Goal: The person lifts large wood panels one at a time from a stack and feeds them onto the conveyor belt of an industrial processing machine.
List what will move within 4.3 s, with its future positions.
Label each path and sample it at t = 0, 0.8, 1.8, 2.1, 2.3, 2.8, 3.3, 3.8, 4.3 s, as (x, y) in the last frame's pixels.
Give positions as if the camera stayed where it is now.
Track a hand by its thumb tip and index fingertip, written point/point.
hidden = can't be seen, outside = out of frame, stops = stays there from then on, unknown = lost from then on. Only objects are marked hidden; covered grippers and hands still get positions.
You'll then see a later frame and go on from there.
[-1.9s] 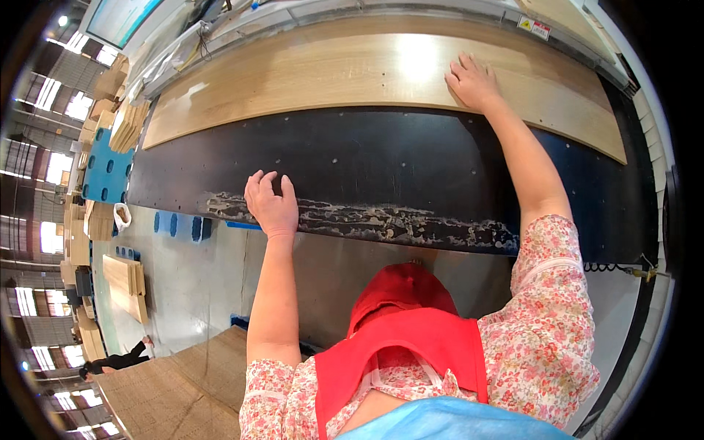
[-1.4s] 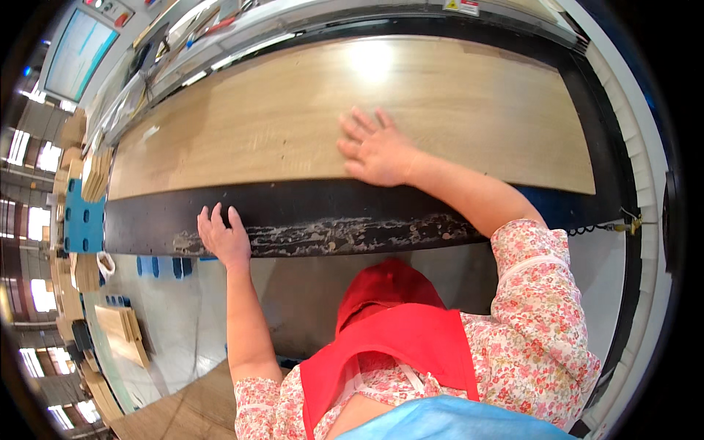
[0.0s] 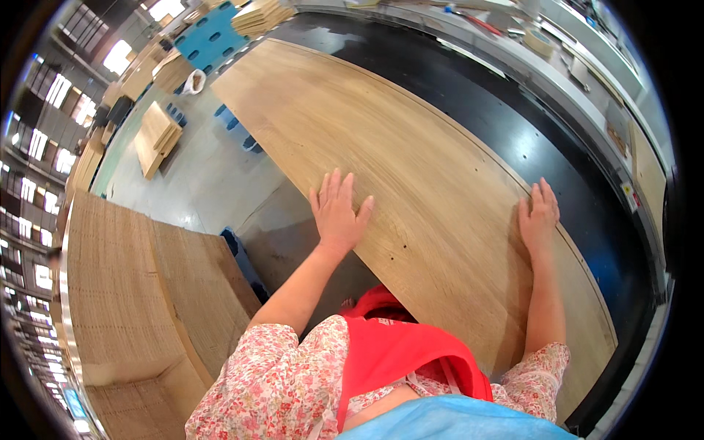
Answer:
long light-oak wood panel: (424, 203) (416, 182) (307, 153) (277, 136) (266, 118) (218, 105) (191, 101) (161, 119) (143, 133)
left hand: (367, 204)/(345, 176) (347, 197)/(312, 198) (282, 200)/(316, 216) (263, 181)/(293, 189) (248, 160)/(276, 166) (210, 141)/(232, 145) (185, 134)/(204, 131) (163, 149)/(178, 144) (146, 160)/(158, 153)
right hand: (525, 204)/(534, 190) (524, 162)/(530, 175) (364, 112)/(388, 97) (298, 79)/(317, 62) (286, 60)/(302, 47) (225, 57)/(235, 46) (193, 58)/(201, 49) (159, 83)/(164, 75) (140, 99)/(143, 93)

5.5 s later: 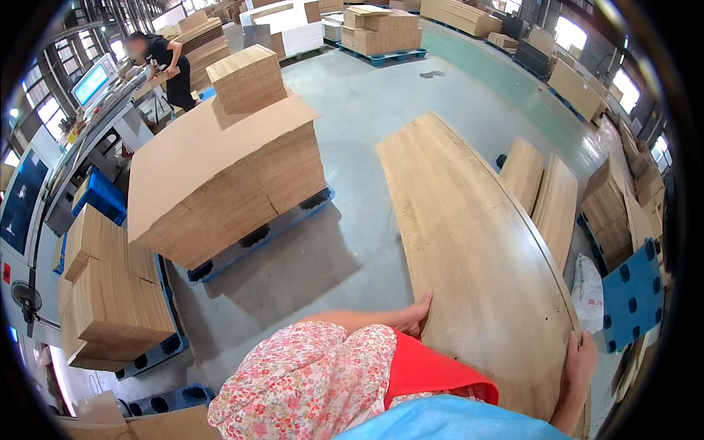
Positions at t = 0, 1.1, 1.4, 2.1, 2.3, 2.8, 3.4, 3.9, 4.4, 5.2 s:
long light-oak wood panel: (493, 297) (507, 232) (516, 238) (510, 227) (511, 228) (511, 221) (500, 213) (478, 241) (475, 253) (472, 257)
left hand: (432, 295)/(447, 315) (465, 200)/(463, 224) (472, 212)/(467, 231) (479, 207)/(468, 219) (481, 203)/(472, 215) (486, 194)/(478, 203) (484, 195)/(471, 194) (496, 201)/(500, 196) (510, 259)/(516, 263) (510, 260)/(516, 264)
right hand: (575, 339)/(581, 340) (570, 248)/(574, 262) (573, 257)/(575, 272) (552, 262)/(548, 278) (548, 266)/(544, 281) (532, 260)/(527, 270) (510, 253)/(511, 262) (459, 241)/(459, 253) (443, 257)/(438, 253) (457, 254)/(449, 250)

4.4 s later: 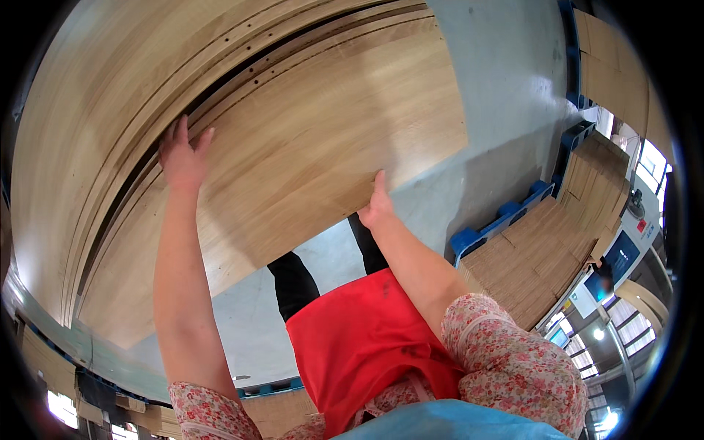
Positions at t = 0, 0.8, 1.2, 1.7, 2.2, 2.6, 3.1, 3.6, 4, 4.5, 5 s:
long light-oak wood panel: (286, 159) (249, 159) (221, 158) (217, 159) (228, 167) (232, 165) (244, 153) (266, 159) (262, 175) stops
long light-oak wood panel: (121, 77) (121, 77) (121, 77) (121, 77) (121, 77) (121, 77) (121, 77) (121, 77) (121, 77) (157, 62) (141, 59)
left hand: (206, 131)/(183, 118) (195, 129)/(172, 117) (247, 76)/(210, 64) (258, 71)/(226, 67) (266, 70)/(244, 69) (276, 70)/(244, 63) (272, 66)/(240, 62) (291, 74)/(262, 50) (185, 150)/(138, 128) (147, 153)/(90, 142) (157, 130)/(107, 120)
right hand: (382, 171)/(366, 175) (356, 172)/(349, 177) (355, 169)/(348, 173) (354, 171)/(349, 175) (363, 175)/(356, 179) (366, 171)/(359, 175) (373, 166)/(369, 172) (382, 160)/(377, 161) (450, 130)/(466, 120) outside outside

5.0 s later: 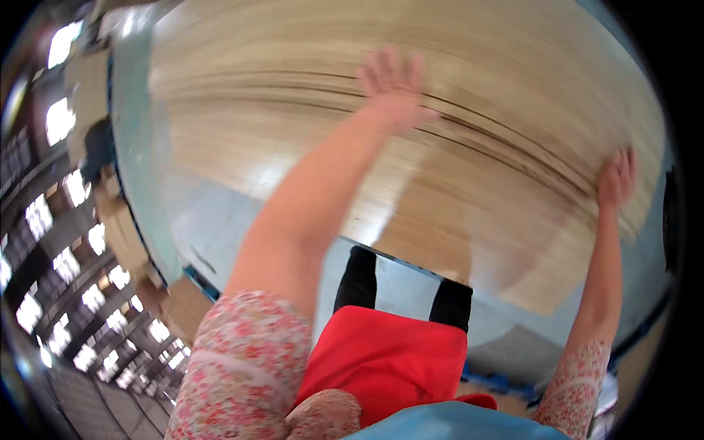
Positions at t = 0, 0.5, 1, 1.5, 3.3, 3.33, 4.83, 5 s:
long light-oak wood panel: (462, 49) (388, 29) (351, 25) (350, 27) (553, 106) (551, 104) (371, 229) (396, 209)
left hand: (435, 112)/(412, 55) (471, 115)/(444, 58) (309, 60)/(263, 47) (318, 69)/(275, 50) (505, 140)/(490, 98) (498, 144)/(483, 103) (294, 273)/(298, 274) (318, 281)/(324, 281)
right hand: (616, 156)/(620, 150) (477, 48)/(489, 31) (491, 49)/(505, 36) (499, 59)/(513, 43) (612, 243)/(622, 244) (605, 250)/(617, 251) (406, 345)/(405, 342) (441, 265)/(446, 253)

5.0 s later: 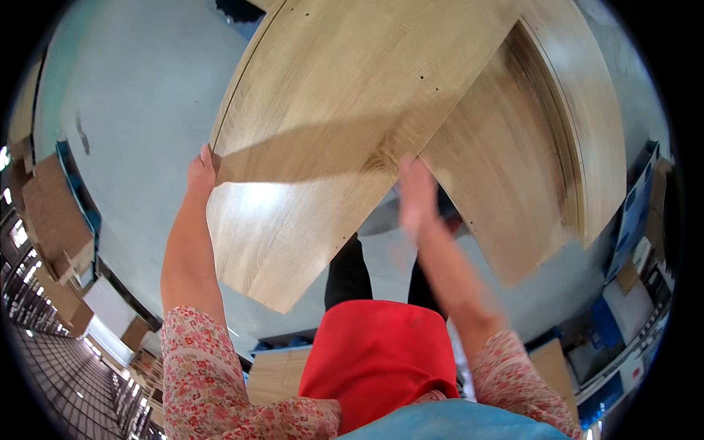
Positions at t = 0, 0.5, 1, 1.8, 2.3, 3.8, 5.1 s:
long light-oak wood panel: (368, 82) (360, 110) (391, 198) (490, 264) (596, 355) (635, 343) (625, 347)
left hand: (207, 142)/(209, 154) (219, 141)/(225, 158) (150, 201)/(150, 223) unknown
right hand: (398, 167)/(401, 160) (484, 47)/(477, 55) (384, 330)/(373, 307) (391, 369)/(357, 324) (481, 377)/(460, 349) (611, 345)/(609, 327) (618, 354)/(619, 348)

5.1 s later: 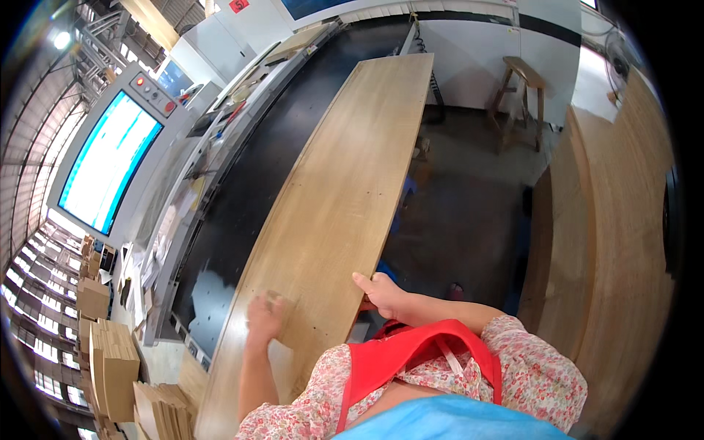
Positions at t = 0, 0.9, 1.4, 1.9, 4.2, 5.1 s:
long light-oak wood panel: (319, 242) (334, 98) (330, 79) (324, 79) (271, 136) (314, 125)
left hand: (281, 301)/(264, 293) (323, 132)/(303, 134) (321, 96)/(306, 100) (303, 95)/(302, 100) (279, 153)/(270, 175) (278, 170)/(276, 192)
right hand: (357, 278)/(350, 282) (367, 86)/(366, 83) (358, 63)/(356, 62) (348, 63)/(347, 64) unknown

